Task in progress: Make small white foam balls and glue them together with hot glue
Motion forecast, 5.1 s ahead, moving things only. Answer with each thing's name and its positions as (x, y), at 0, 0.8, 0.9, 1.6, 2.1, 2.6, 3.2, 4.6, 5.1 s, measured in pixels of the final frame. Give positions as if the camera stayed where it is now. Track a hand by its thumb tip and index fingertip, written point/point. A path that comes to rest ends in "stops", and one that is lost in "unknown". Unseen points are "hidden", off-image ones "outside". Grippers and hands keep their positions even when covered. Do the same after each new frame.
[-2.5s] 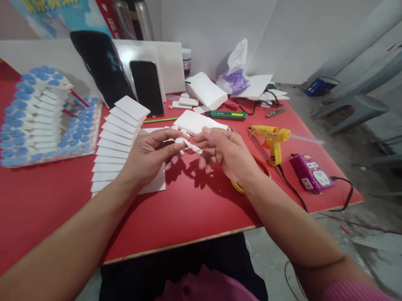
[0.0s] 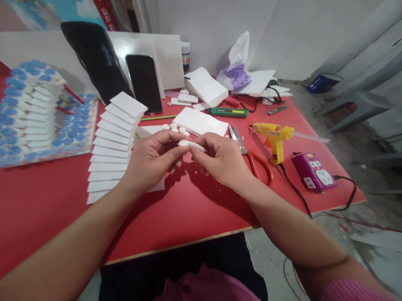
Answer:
small white foam piece: (190, 145) (188, 146) (187, 147) (187, 147) (185, 148) (184, 148) (185, 155) (192, 152) (191, 147)
left hand: (192, 148)/(189, 143) (191, 150)/(184, 146) (191, 151)/(184, 147) (192, 152)/(185, 151) (195, 153)/(186, 148) (191, 148)/(187, 151) (194, 152)/(190, 159) (196, 153)/(192, 154) (195, 151)/(191, 152)
right hand: (187, 148)/(195, 155) (190, 150)/(191, 152) (190, 151)/(190, 152) (190, 152)/(193, 153) (191, 152)/(190, 156) (194, 139)/(193, 148) (189, 153)/(189, 147) (195, 153)/(196, 149) (193, 149)/(197, 146)

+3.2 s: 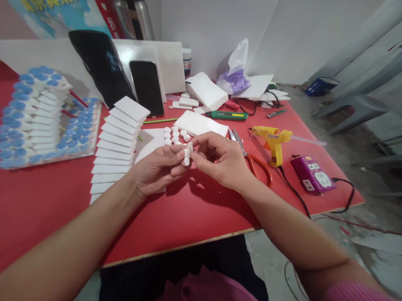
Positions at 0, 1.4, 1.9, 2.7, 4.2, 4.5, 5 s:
small white foam piece: (187, 157) (194, 155) (193, 150) (193, 149) (173, 127) (173, 125) (179, 131)
yellow hot glue gun: (273, 139) (273, 139) (273, 139) (273, 139) (234, 126) (223, 138) (219, 140)
left hand: (196, 155)/(191, 161) (198, 156)/(194, 157) (197, 154)/(192, 154) (198, 152)/(191, 152) (176, 125)/(171, 133) (179, 126)/(174, 138) (183, 130)/(178, 133)
right hand: (190, 156)/(190, 150) (196, 155)/(198, 151) (194, 152)/(199, 149) (209, 138)/(210, 148) (216, 136)/(210, 152) (211, 150)/(209, 166) (206, 150)/(211, 168)

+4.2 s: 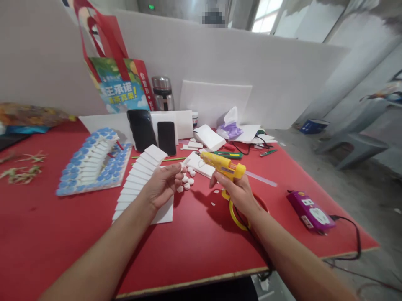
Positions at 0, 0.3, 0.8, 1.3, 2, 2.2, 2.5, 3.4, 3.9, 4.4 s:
yellow hot glue gun: (225, 167) (219, 175) (216, 176) (219, 174) (214, 177) (216, 176) stops
left hand: (187, 165)/(183, 170) (189, 166)/(185, 173) (192, 168)/(188, 169) (192, 168)/(188, 171) (192, 169)/(190, 174) (192, 169)/(189, 175) (190, 167)/(185, 173) (188, 168)/(185, 170) stops
right hand: (214, 173)/(211, 185) (211, 183)/(211, 197) (208, 183)/(213, 199) (211, 182)/(216, 198) (206, 185)/(203, 190) (208, 183)/(211, 196) (211, 180)/(217, 196) (211, 181)/(217, 196) (209, 184)/(216, 198) (210, 180)/(208, 188)

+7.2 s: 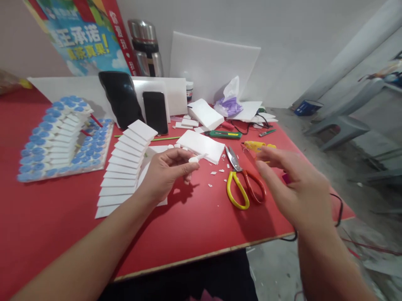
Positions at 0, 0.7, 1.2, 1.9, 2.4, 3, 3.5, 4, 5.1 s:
left hand: (203, 165)/(194, 161) (199, 158)/(192, 159) (202, 161)/(194, 160) (201, 161)/(194, 160) (201, 163)/(196, 161) (201, 164)/(196, 161) (203, 164)/(195, 162) (205, 166)/(194, 163) (199, 161)/(184, 159)
right hand: (261, 166)/(257, 153) (208, 156)/(204, 155) (204, 158)/(204, 157) (206, 158)/(205, 156) (207, 160)/(206, 160) (208, 162)/(207, 164) (207, 162)/(205, 166) (207, 163)/(204, 166) (203, 162)/(193, 162)

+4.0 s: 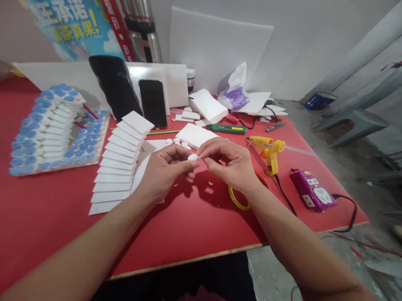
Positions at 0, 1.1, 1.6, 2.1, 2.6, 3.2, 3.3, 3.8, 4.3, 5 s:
small white foam piece: (193, 156) (185, 152) (181, 151) (182, 151) (183, 152) (184, 148) (185, 147) (182, 146) (176, 143) (189, 153)
left hand: (203, 163)/(192, 159) (197, 158)/(181, 155) (191, 154)/(176, 153) (192, 153)/(176, 154) (192, 152)/(176, 156) (194, 149)/(177, 157) (193, 149)/(177, 157) (191, 147)/(175, 157) (185, 141)/(179, 155) (195, 155)/(191, 151)
right hand: (206, 160)/(202, 164) (201, 159)/(189, 159) (198, 165)/(180, 156) (200, 166)/(180, 158) (202, 168)/(182, 161) (191, 186)/(195, 189) (189, 189)/(196, 191) (177, 193)/(187, 190) (186, 179)/(185, 184) (191, 160)/(197, 169)

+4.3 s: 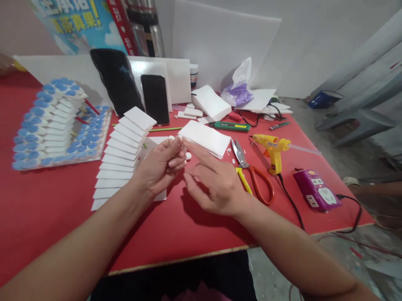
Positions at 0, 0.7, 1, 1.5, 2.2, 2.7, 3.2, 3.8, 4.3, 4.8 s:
small white foam piece: (179, 140) (193, 150) (193, 152) (195, 155) (195, 151) (193, 151) (197, 147) (197, 150) (203, 154) (202, 153)
scissors with yellow and red handles: (244, 166) (244, 166) (244, 166) (244, 166) (244, 166) (242, 164) (241, 166) (242, 176) (220, 175) (217, 174)
left hand: (188, 137)/(181, 152) (198, 152)/(194, 149) (195, 152)/(194, 147) (202, 151)/(196, 155) (199, 149)/(195, 152) (196, 151)/(193, 149) (194, 153)/(193, 144) (200, 156)/(194, 146) (206, 161)/(202, 150) (206, 161)/(201, 155)
right hand: (188, 177)/(187, 181) (194, 157)/(200, 166) (196, 159)/(200, 151) (196, 160)/(199, 155) (210, 154)/(213, 155) (249, 186)/(244, 172) (249, 183)/(250, 175) (222, 197)/(237, 169) (202, 199)/(216, 166) (206, 188)/(212, 171)

